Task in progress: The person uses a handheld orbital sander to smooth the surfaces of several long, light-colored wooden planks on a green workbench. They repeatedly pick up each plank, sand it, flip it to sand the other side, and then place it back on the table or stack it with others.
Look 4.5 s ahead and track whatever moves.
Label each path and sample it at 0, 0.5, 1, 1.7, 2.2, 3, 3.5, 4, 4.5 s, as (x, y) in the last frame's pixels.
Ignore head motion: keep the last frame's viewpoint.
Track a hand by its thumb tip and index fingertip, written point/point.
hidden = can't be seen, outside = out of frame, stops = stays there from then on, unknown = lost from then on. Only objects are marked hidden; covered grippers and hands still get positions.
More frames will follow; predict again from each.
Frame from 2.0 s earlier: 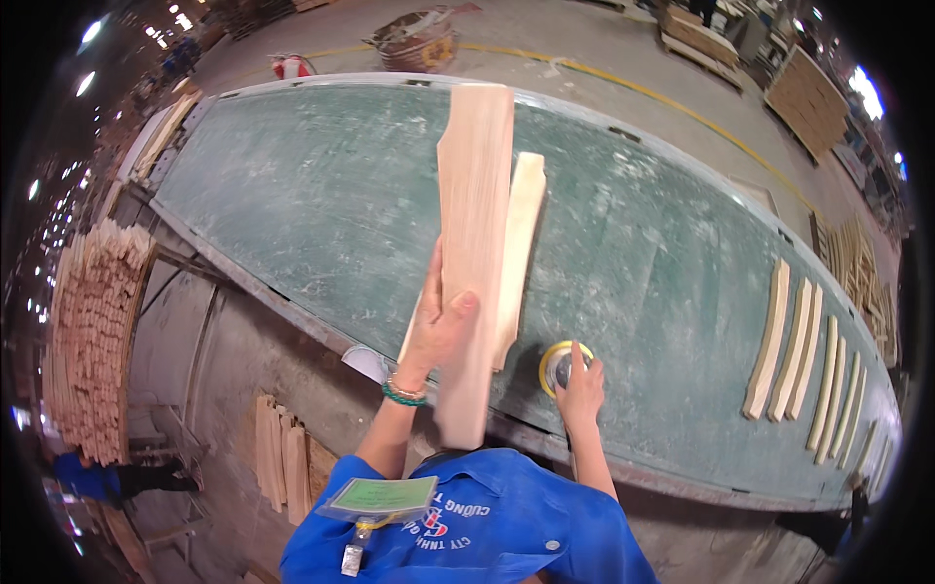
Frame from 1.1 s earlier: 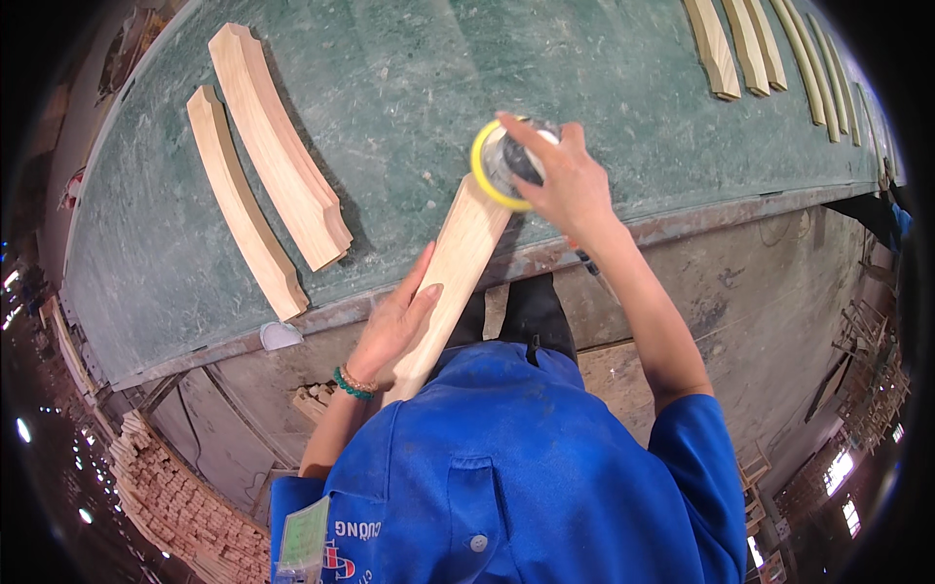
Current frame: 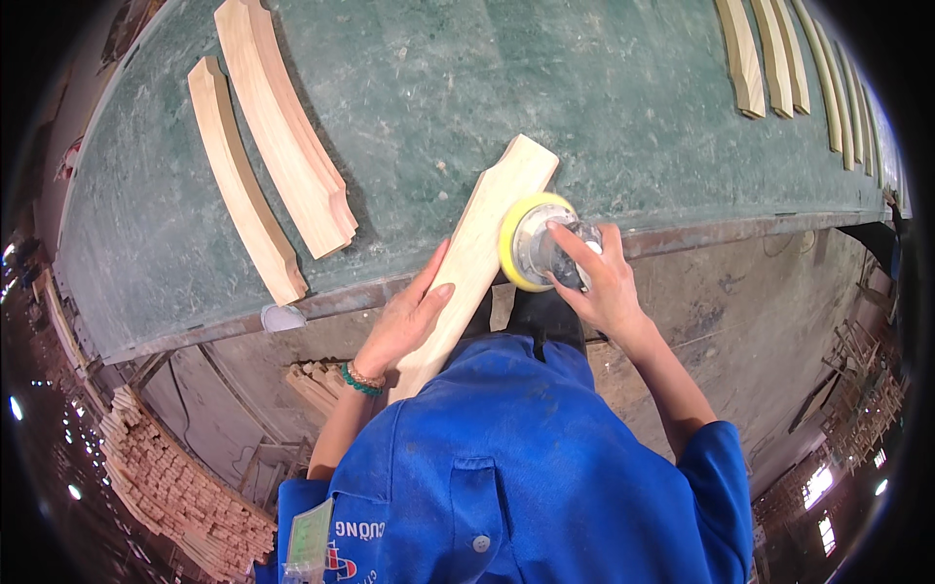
orbital sander with yellow pad: (548, 244) (524, 207) (500, 141) (491, 131) (557, 206) (558, 211) (554, 262) (523, 153) (518, 159)
curved light wooden plank: (470, 263) (473, 269) (475, 260) (480, 261) (483, 265) (492, 266) (495, 264) (496, 257) (496, 265)
left hand: (448, 286)/(443, 240) (458, 292)/(443, 243) (458, 291)/(443, 242) (462, 290)/(449, 244) (464, 292)/(452, 244) (474, 293)/(463, 247) stops
right hand: (561, 279)/(550, 223) (543, 229)/(520, 167) (516, 162)/(490, 100) (508, 150)/(477, 93) (581, 235)/(546, 176) (586, 243)/(550, 184) (574, 287)/(537, 239) (538, 160)/(520, 107) (534, 166)/(513, 114)

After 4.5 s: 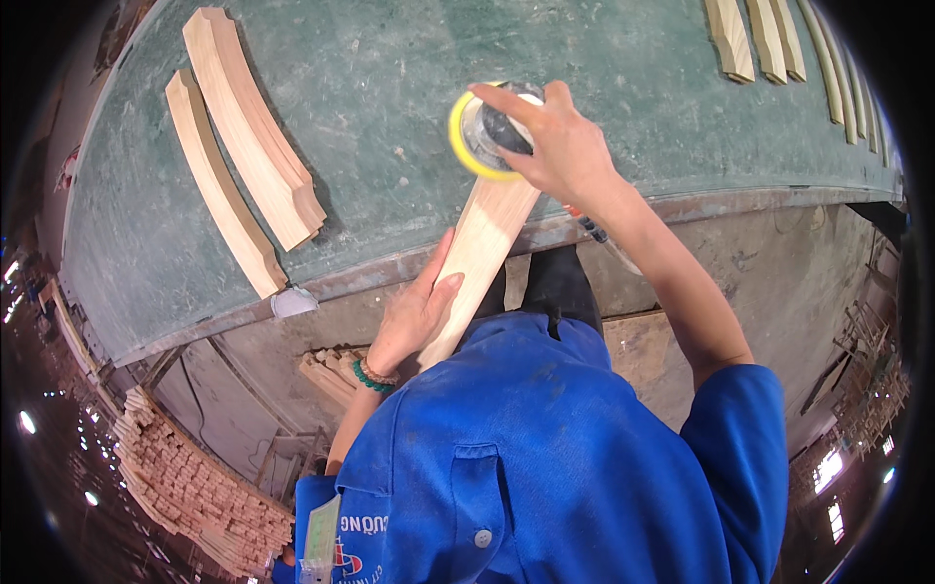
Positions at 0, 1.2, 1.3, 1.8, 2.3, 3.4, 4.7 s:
orbital sander with yellow pad: (495, 131) (572, 197) (599, 167) (626, 103) stops
curved light wooden plank: (479, 245) (471, 242) (458, 229) (333, 279) (476, 100) (488, 27) (487, 49)
stack of curved wooden planks: (251, 134) (251, 134) (251, 134) (251, 134) (245, 106) (464, 41) (491, 59)
curved light wooden plank: (219, 190) (219, 190) (219, 190) (219, 190) (219, 190) (219, 190) (341, 61)
curved wooden plank with bold grain: (729, 35) (729, 35) (729, 35) (729, 35) (729, 35) (729, 35) outside
left hand: (455, 274)/(445, 233) (451, 268)/(449, 232) (445, 267)/(430, 215) (441, 251)/(423, 194) (265, 104)/(242, 102) (359, 98)/(334, 84) (339, 44)/(301, 37)
right hand: (510, 138)/(481, 84) (601, 234)/(576, 186) (617, 201)/(606, 143) (534, 238)/(499, 156) (585, 181)/(587, 173) (520, 102)/(532, 75) (688, 44)/(697, 33)

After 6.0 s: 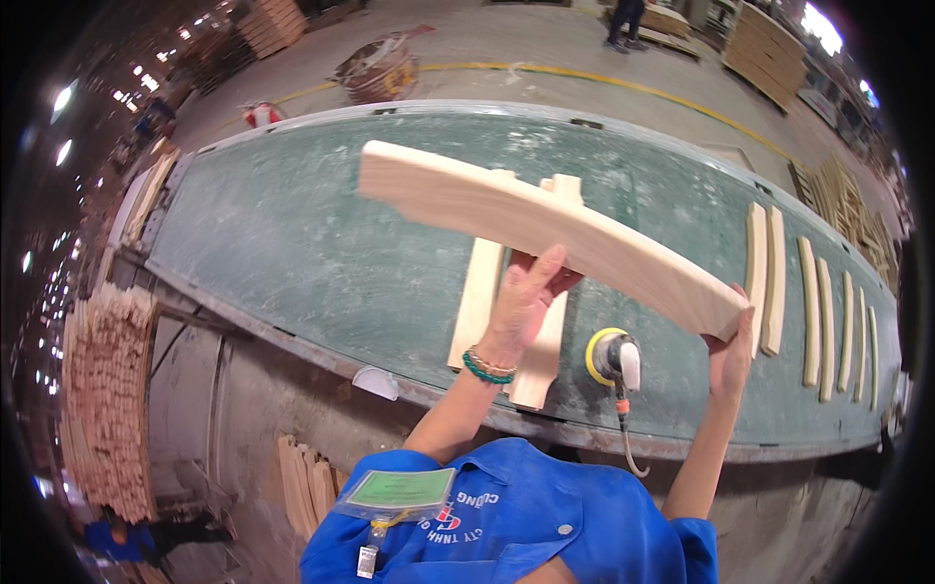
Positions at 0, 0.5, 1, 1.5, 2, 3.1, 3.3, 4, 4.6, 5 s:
curved wooden plank with bold grain: (555, 234) (631, 269) (635, 275) (614, 265) (561, 294) (471, 259) (482, 255) (524, 298) stops
curved light wooden plank: (755, 270) (755, 270) (755, 270) (755, 270) (755, 270) (755, 270) (760, 277) (682, 244) (613, 234) (613, 240)
left hand: (551, 249)/(553, 224) (526, 255)/(538, 250) (512, 263)/(528, 256) (515, 273)/(529, 255) (598, 358)/(604, 326) (477, 283)/(445, 252) (487, 282)/(455, 248) (609, 199)/(629, 191) (550, 223)/(549, 195) (538, 224)/(531, 187)
right hand: (752, 308)/(732, 285) (742, 313)/(723, 286) (735, 308)/(717, 282) (734, 309)/(718, 284) (665, 312)/(643, 306) (716, 341)/(738, 335) (731, 336)/(760, 335) (734, 376)/(761, 326) (777, 310)/(760, 291) (783, 310)/(762, 290)

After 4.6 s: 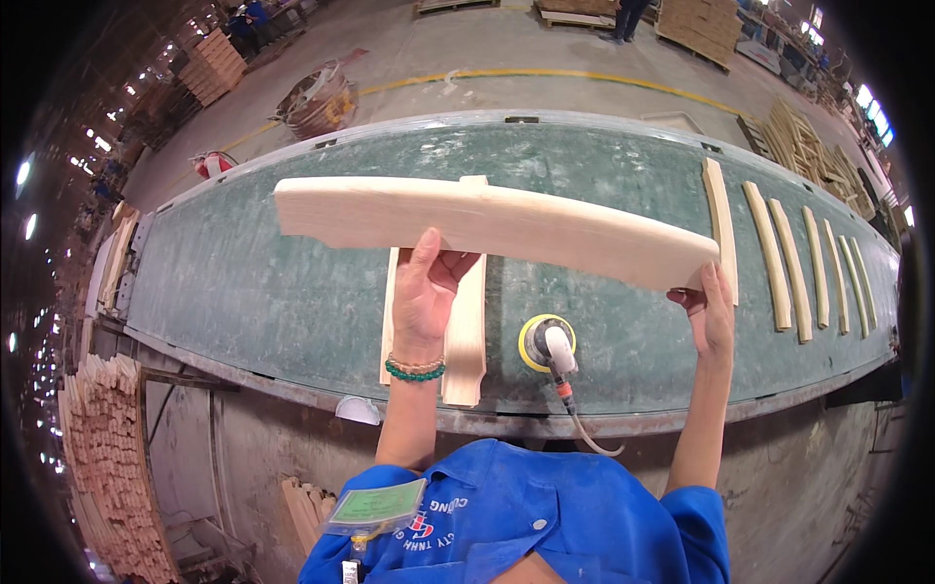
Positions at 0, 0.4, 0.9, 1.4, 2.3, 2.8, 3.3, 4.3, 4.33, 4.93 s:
stack of curved wooden planks: (466, 310) (466, 310) (466, 310) (466, 310) (447, 292) (453, 327) (492, 437) outside outside outside
curved light wooden plank: (497, 226) (495, 232) (495, 230) (532, 326) (456, 283) (459, 318) (501, 438) outside outside outside
left hand: (427, 232)/(429, 204) (414, 235)/(413, 201) (449, 246)/(442, 220) (530, 395)/(523, 360) (415, 290)/(437, 297) (448, 328)/(455, 318) (510, 458)/(487, 428) outside outside outside
right hand: (710, 262)/(689, 247) (715, 261)/(689, 244) (722, 262)/(703, 249) (598, 288)/(580, 290) (455, 303)/(469, 293) (464, 346)/(470, 339) (513, 458)/(507, 452) (474, 579)/(437, 538) outside/(432, 556) outside

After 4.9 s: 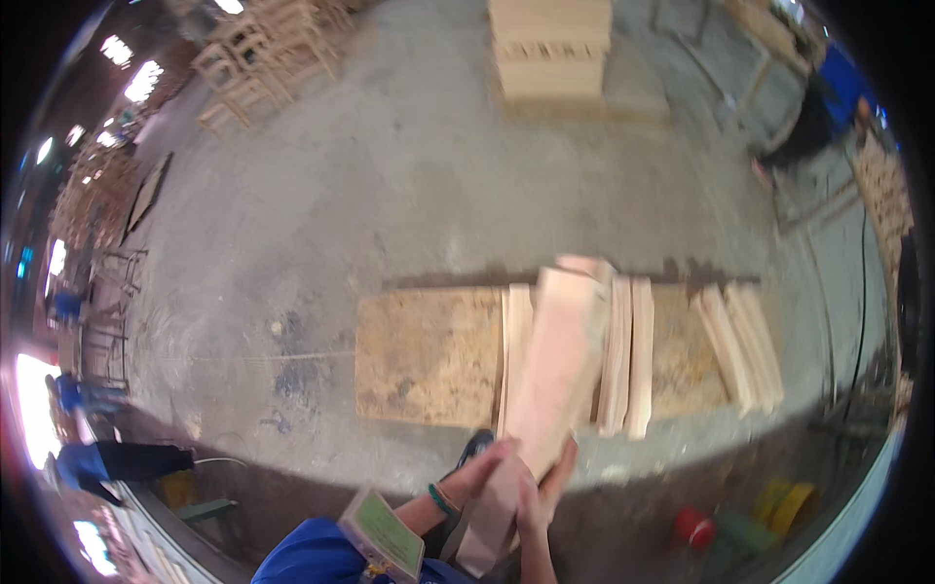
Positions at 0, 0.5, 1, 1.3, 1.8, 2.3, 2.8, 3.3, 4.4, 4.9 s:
stack of curved wooden planks: (544, 401) (484, 365) (500, 344) (502, 347) (513, 353) (510, 402) stops
curved light wooden plank: (539, 404) (479, 363) (498, 344) (499, 347) (509, 352) (505, 396) stops
left hand: (512, 440)/(533, 447) (465, 378)/(470, 384) (488, 359)/(483, 360) (483, 359)/(481, 365) (483, 375)/(457, 363) (448, 469)/(426, 447) (561, 485)/(552, 473) (595, 547)/(588, 537) (669, 505)/(656, 487) (591, 528)/(572, 516)
right hand: (519, 473)/(568, 439) (474, 393)/(494, 374) (487, 376)/(503, 363) (516, 370)/(528, 371) (512, 400)/(525, 394) outside outside outside unknown

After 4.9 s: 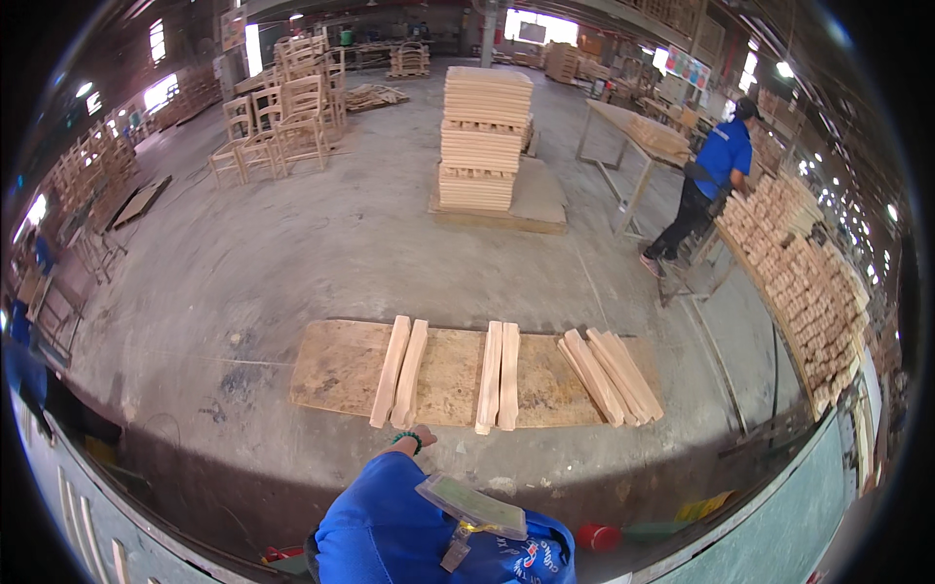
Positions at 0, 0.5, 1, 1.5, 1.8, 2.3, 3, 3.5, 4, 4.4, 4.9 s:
left hand: (442, 441)/(430, 439) (424, 436)/(413, 436) (456, 452)/(448, 448) (572, 518)/(577, 506) outside outside outside outside unknown

